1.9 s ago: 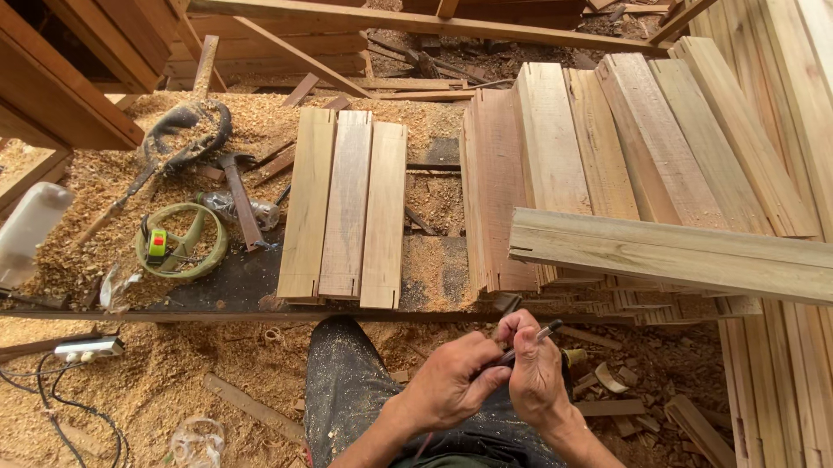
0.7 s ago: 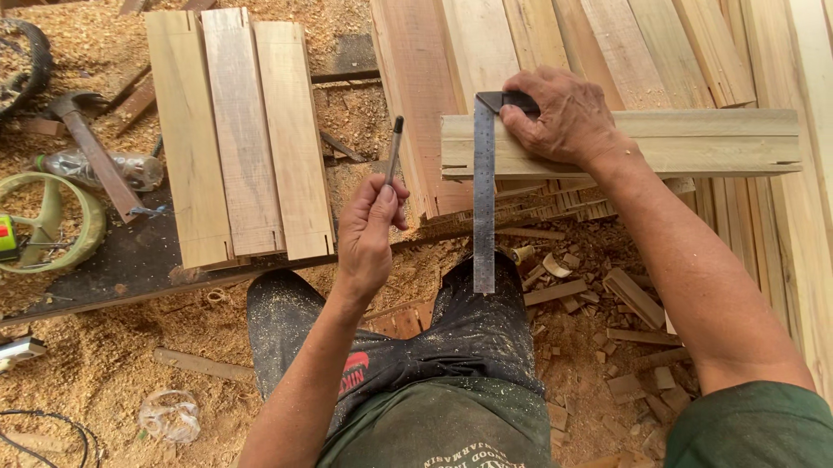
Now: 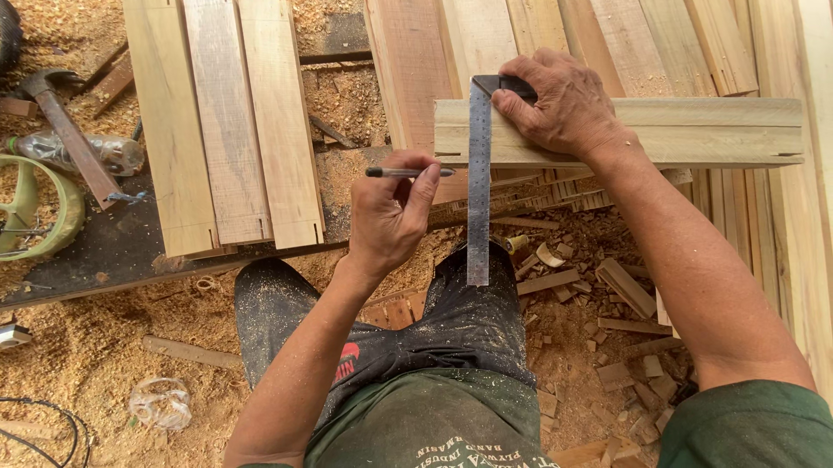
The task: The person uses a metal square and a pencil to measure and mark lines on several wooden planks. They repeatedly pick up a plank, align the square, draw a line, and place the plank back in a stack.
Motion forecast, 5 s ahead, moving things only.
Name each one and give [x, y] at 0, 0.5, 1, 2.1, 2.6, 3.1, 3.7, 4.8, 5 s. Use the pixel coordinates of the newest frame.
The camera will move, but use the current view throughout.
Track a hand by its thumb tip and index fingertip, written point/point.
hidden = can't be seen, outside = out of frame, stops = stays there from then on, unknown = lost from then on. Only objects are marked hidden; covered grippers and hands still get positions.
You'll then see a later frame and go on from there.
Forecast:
metal try square with black handle: [479, 153] [480, 156] [483, 158] [481, 157] [687, 141] [655, 189] [552, 165] [590, 156] [597, 153]
pen with black cap: [409, 172] [437, 175] [434, 171] [439, 180] [584, 180] [596, 207] [719, 208] [787, 196] outside
greenish-grey slotted plank: [618, 133] [620, 134] [623, 137] [622, 139] [644, 149] [644, 149] [628, 152] [566, 133] [572, 135]
left hand: [432, 170]/[436, 171] [464, 171]/[462, 171] [458, 165]/[458, 160] [456, 184]/[454, 194] [548, 173]/[530, 197] [557, 150]/[549, 151] [531, 105]/[523, 89] [569, 155]/[600, 78] [564, 171]/[606, 76]
right hand: [496, 97]/[509, 81] [498, 99]/[512, 81] [500, 101]/[512, 86] [501, 101]/[513, 87] [609, 173]/[555, 143] [584, 194]/[553, 154] [708, 197]/[724, 179] [764, 186]/[744, 186] [819, 191]/[758, 185]

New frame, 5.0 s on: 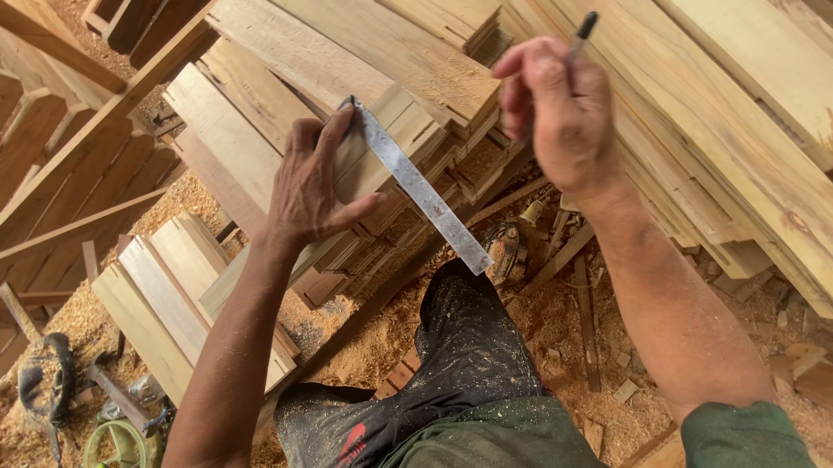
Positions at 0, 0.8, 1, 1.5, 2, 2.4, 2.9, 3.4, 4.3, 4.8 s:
metal try square with black handle: [400, 162] [389, 159] [388, 159] [387, 160] [388, 159] [389, 159] [396, 158] [403, 134] [632, 149] [575, 161]
pen with black cap: [578, 42] [428, 117] [421, 120] [417, 122] [413, 123] [421, 97] [429, 120] hidden hidden [648, 248]
greenish-grey slotted plank: [325, 202] [318, 206] [316, 203] [315, 202] [315, 203] [315, 204] [314, 199] [302, 215] [123, 381] [115, 362]
left hand: [383, 203]/[346, 112] [366, 194]/[332, 98] [368, 193]/[332, 96] [369, 192]/[334, 96] [369, 191]/[334, 97] [370, 193]/[334, 99] [368, 193]/[333, 99] [375, 197]/[325, 111] [120, 349]/[83, 362] [330, 290]/[254, 232]
right hand: [538, 57]/[505, 88] [399, 126]/[403, 125] [394, 127]/[395, 122] [392, 128]/[393, 122] [389, 130]/[393, 122] [396, 111]/[408, 119] [414, 121]/[458, 151] [429, 154]/[420, 178] [643, 207]/[636, 219] [606, 233]/[599, 237]

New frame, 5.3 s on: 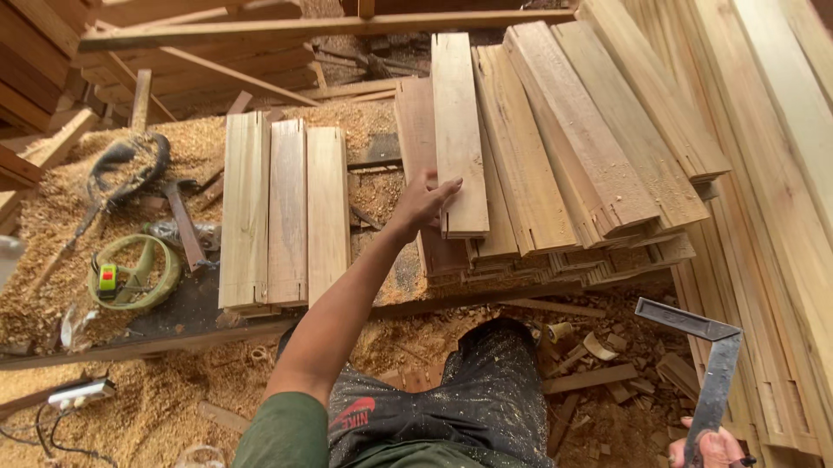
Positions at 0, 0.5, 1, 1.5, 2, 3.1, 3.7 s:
metal try square with black handle: [720, 364] [691, 368] [673, 398] [667, 301] [592, 213] [587, 209] [589, 205]
pen with black cap: [737, 463] [705, 443] outside [650, 362] [614, 240] [687, 217] [656, 214]
pale cream slotted plank: [459, 134] [465, 169] [482, 195] [534, 216] [533, 213] [539, 207] [544, 207]
left hand: [459, 181]/[440, 176] [471, 236]/[454, 211] [493, 209]/[479, 154] [503, 251]/[516, 194] [556, 231]/[568, 148] [556, 225]/[582, 143] [561, 225]/[587, 143]
right hand: [687, 383]/[649, 362] [686, 410]/[664, 402] [673, 444]/[645, 431] [657, 364]/[632, 357] [606, 231]/[588, 253] [688, 197]/[656, 210] [652, 194]/[644, 228]

